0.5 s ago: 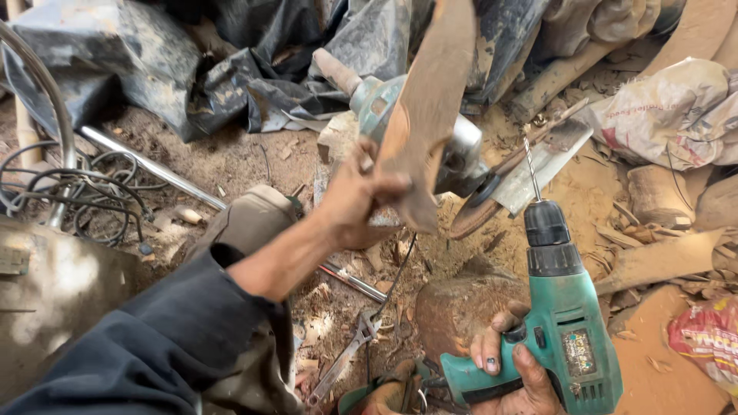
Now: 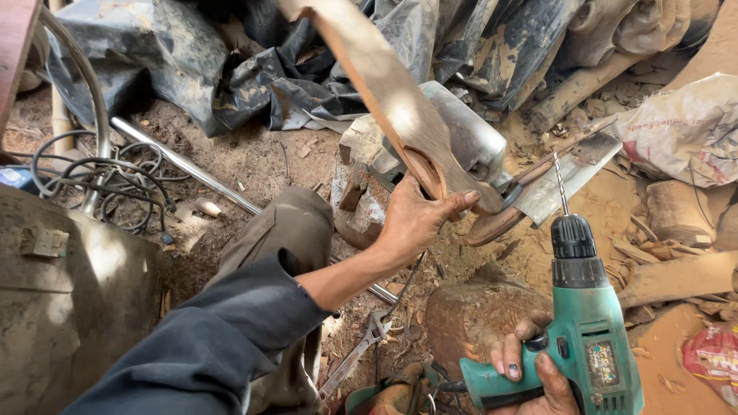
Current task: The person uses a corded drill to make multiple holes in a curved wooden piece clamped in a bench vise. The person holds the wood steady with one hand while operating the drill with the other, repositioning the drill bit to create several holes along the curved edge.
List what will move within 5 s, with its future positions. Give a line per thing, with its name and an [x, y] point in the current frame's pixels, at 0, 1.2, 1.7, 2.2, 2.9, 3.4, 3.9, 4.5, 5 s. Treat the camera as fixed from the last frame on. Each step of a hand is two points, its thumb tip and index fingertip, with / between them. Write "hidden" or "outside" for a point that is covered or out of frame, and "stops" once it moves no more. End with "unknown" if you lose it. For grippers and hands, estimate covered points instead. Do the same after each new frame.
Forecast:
teal corded drill: [588, 329] [553, 325] [510, 300] [486, 297] [497, 323] [458, 307] [456, 301] [475, 270] [477, 300]
curved carved wooden piece: [392, 101] [423, 158] [420, 143] [427, 148] [429, 141] [439, 163] [446, 160] [456, 154] [452, 158]
left hand: [471, 203]/[449, 182] [375, 200]/[385, 156] [375, 189]/[390, 133] [377, 196]/[401, 134] [432, 196]/[408, 117] [433, 211]/[420, 141] [432, 209]/[421, 141] [428, 210]/[425, 146] [435, 210]/[424, 150]
right hand: [545, 356]/[537, 319] [510, 352]/[508, 310] [471, 333]/[474, 295] [447, 328]/[452, 296] [449, 344]/[477, 302] [409, 325]/[432, 301] [408, 317]/[428, 294] [430, 286]/[438, 266] [428, 319]/[442, 296]

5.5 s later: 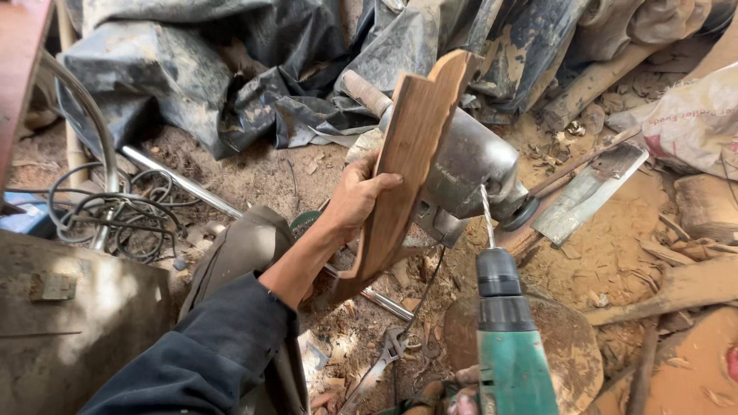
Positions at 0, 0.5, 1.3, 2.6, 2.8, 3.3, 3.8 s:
teal corded drill: [511, 363] [512, 354] [498, 348] [499, 347] [503, 348] [515, 350] [585, 361]
curved carved wooden piece: [401, 179] [403, 193] [409, 218] [416, 239] [418, 238] [422, 236] [433, 243]
left hand: [399, 182]/[397, 151] [400, 170]/[400, 168] [411, 180]/[392, 178] [420, 208]/[413, 192] [418, 206]/[408, 191] [416, 206]/[411, 199] [429, 216]/[441, 209]
right hand: [458, 368]/[482, 328] [444, 357]/[468, 320] [449, 357]/[475, 320] [464, 365]/[497, 330] [467, 366]/[500, 330] [478, 369]/[515, 333] [524, 377]/[551, 345]

